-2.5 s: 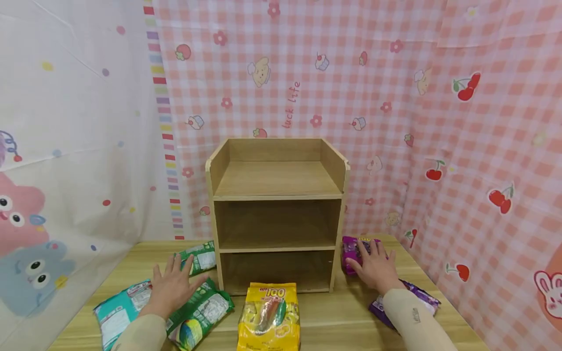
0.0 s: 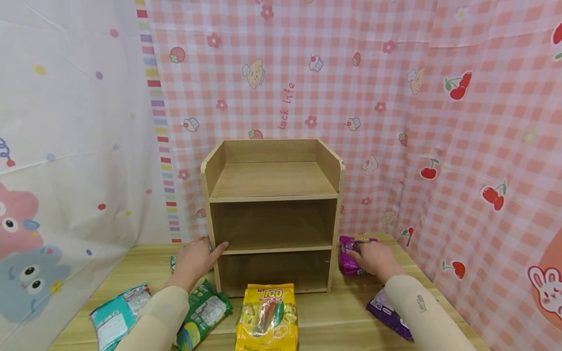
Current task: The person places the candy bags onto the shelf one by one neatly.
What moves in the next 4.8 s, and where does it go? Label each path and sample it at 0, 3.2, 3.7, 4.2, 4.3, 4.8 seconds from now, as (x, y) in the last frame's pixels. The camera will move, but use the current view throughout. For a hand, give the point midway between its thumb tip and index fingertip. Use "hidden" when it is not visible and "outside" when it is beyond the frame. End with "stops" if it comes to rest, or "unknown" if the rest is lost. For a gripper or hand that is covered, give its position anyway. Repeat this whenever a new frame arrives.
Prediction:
purple Fox's berries candy bag: (395, 310) (385, 298) (385, 287) (383, 293) (382, 294) (354, 306)
right hand: (349, 252) (381, 274) (383, 264) unknown

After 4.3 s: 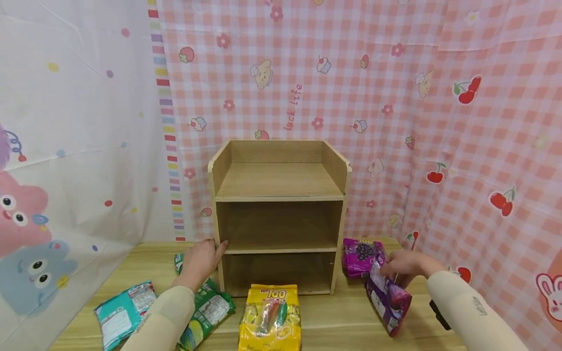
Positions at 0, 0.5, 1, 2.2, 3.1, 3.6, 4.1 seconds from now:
purple Fox's berries candy bag: (387, 297) (358, 308) (358, 308) (359, 304) (370, 267) (377, 230) (384, 191)
right hand: (379, 270) (376, 272) (373, 291) (365, 293) (369, 252) (378, 218) (391, 178)

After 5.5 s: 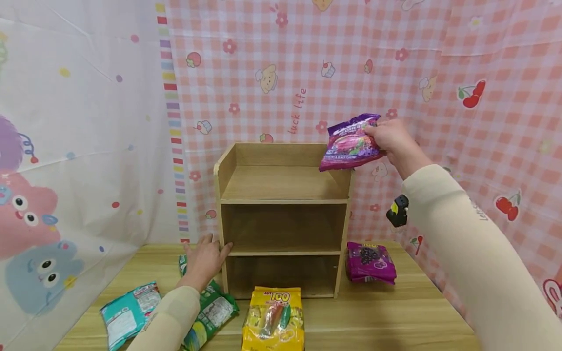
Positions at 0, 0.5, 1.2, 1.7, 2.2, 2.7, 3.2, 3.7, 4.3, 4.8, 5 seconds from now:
purple Fox's berries candy bag: (351, 143) (324, 162) (313, 185) (312, 184) (316, 184) (316, 183) (315, 181) (315, 180) stops
right hand: (362, 131) (330, 146) (306, 165) (302, 197) (299, 202) (298, 200) (297, 198) (296, 197) (295, 197) (295, 195) (296, 192)

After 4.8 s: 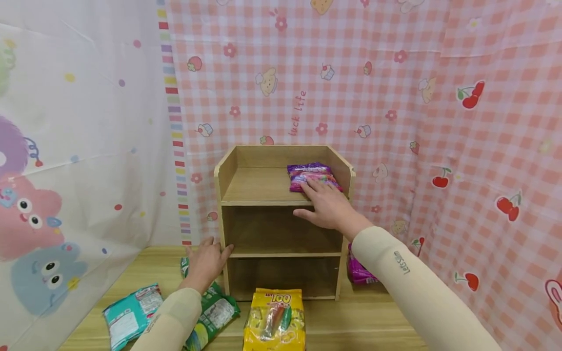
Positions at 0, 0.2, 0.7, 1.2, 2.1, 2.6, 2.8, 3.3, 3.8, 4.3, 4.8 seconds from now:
left hand: (227, 244) (228, 244) (227, 244) (227, 243) (227, 244) (227, 243) (227, 244) (227, 243) (227, 243) (228, 244) (191, 252)
right hand: (295, 196) (296, 193) (306, 173) (324, 161) (347, 185) (345, 202) (341, 209) (338, 225) (339, 228) (339, 233) (340, 233)

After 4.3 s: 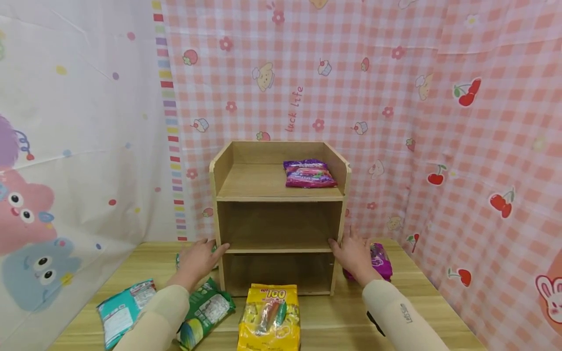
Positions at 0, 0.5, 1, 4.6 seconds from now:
teal Fox's mint candy bag: (128, 311) (128, 311) (135, 311) (133, 298)
left hand: (223, 240) (186, 248) (130, 286) (112, 303)

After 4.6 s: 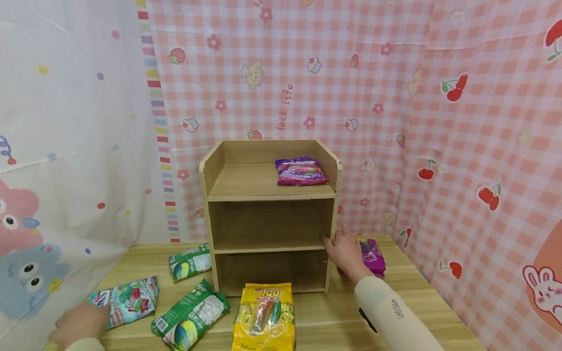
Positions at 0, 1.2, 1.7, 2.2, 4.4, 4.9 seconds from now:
teal Fox's mint candy bag: (124, 302) hidden (122, 302) (122, 302) (128, 304) (132, 286)

